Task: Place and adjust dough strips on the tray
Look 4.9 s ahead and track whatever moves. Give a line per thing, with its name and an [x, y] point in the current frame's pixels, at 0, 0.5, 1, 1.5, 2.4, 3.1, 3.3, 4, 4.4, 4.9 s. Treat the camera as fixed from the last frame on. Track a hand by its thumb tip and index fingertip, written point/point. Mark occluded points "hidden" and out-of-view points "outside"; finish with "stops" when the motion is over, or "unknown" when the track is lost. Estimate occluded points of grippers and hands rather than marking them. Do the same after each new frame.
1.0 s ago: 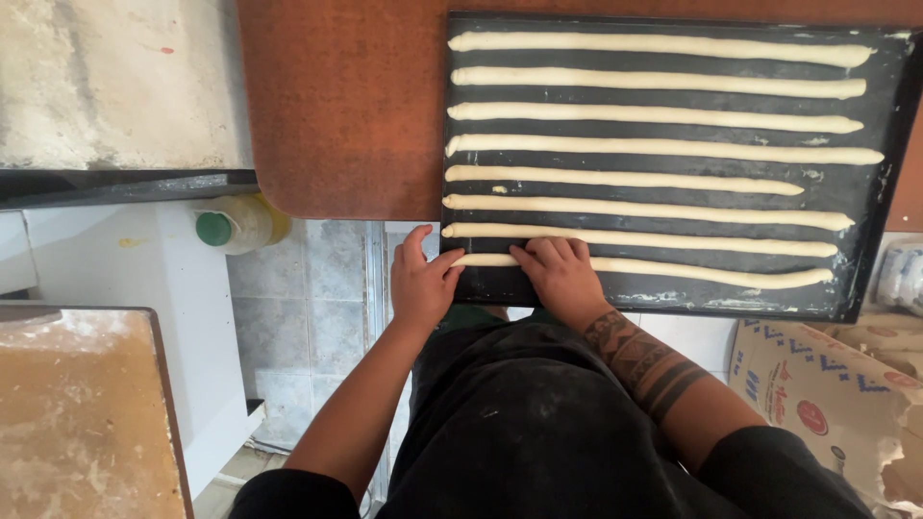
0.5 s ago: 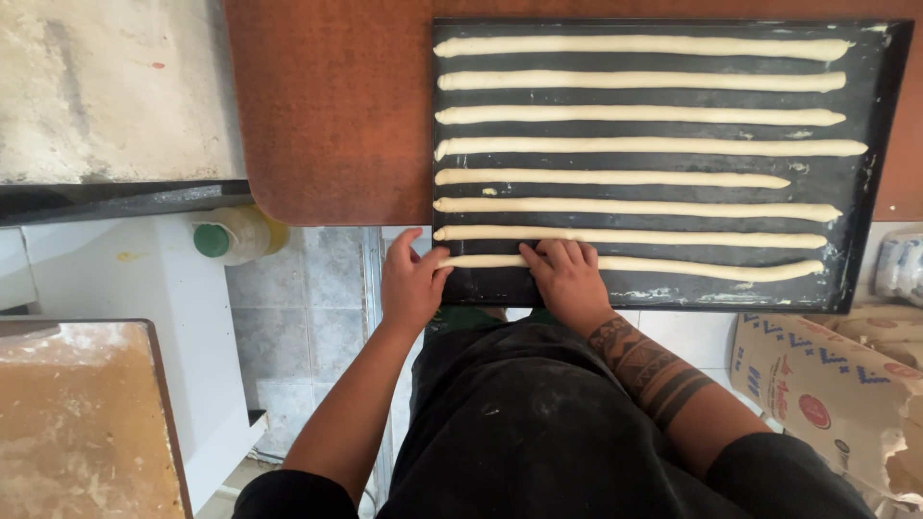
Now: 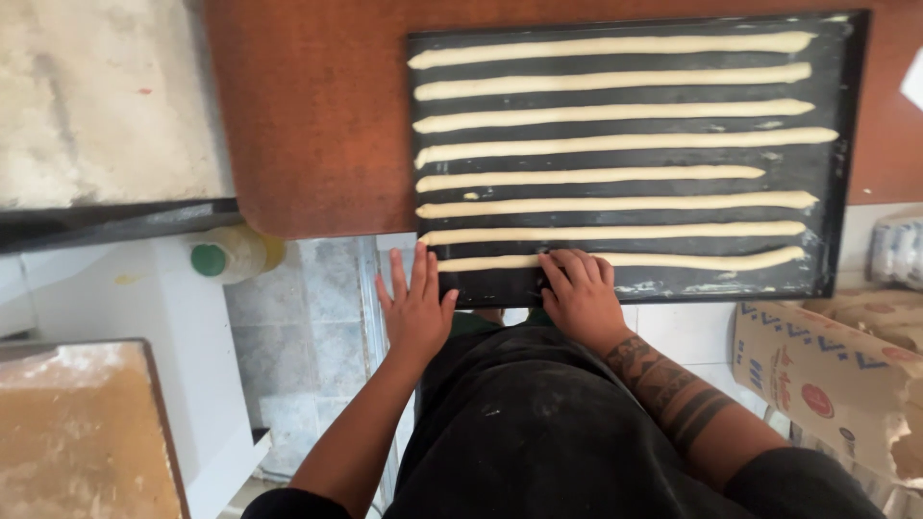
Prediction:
long pale dough strip: [617, 259] [577, 263] [536, 266] [531, 270] [545, 274] [584, 258] stops
long pale dough strip: hidden hidden hidden hidden hidden outside outside outside outside [594, 263]
left hand: [455, 289]/[433, 253] [459, 278]/[459, 249] [566, 281]/[574, 261] [569, 275]/[575, 263] [618, 325]/[639, 285] [491, 232]/[490, 202] [402, 149]/[386, 102] outside outside [436, 260]/[441, 262]
right hand: [547, 287]/[542, 253] [687, 281]/[695, 251] [650, 276]/[649, 258] [666, 279]/[669, 264] [637, 310]/[645, 269] [624, 227]/[627, 192] [634, 146]/[644, 107] outside outside [710, 242]/[695, 229]

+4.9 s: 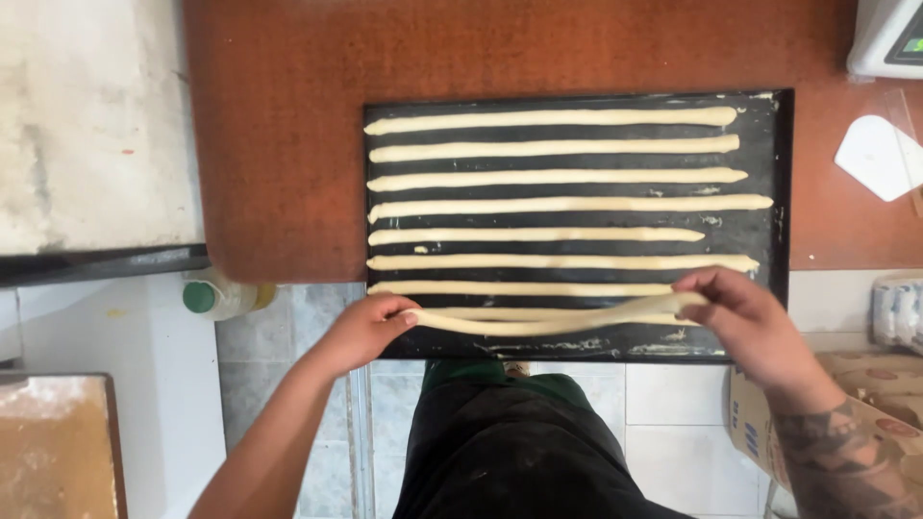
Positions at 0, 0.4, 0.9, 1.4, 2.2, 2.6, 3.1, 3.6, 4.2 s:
long pale dough strip: [548, 327] [549, 356] [549, 361] [549, 350] [530, 345] [535, 338] [546, 327] [563, 325] [555, 327]
left hand: [417, 312]/[424, 314] [410, 362]/[414, 347] [391, 351]/[409, 335] [395, 346]/[397, 331] [387, 344]/[390, 332] [391, 343]/[392, 327] [549, 334]/[557, 322] [570, 332]/[572, 323] [574, 336]/[574, 325]
right hand: [687, 303]/[672, 290] [689, 358]/[677, 348] [698, 362]/[685, 352] [523, 352]/[516, 334] [517, 344]/[509, 331] [579, 346]/[574, 332] [696, 344]/[700, 326] [708, 330]/[710, 322] [698, 333]/[697, 321]

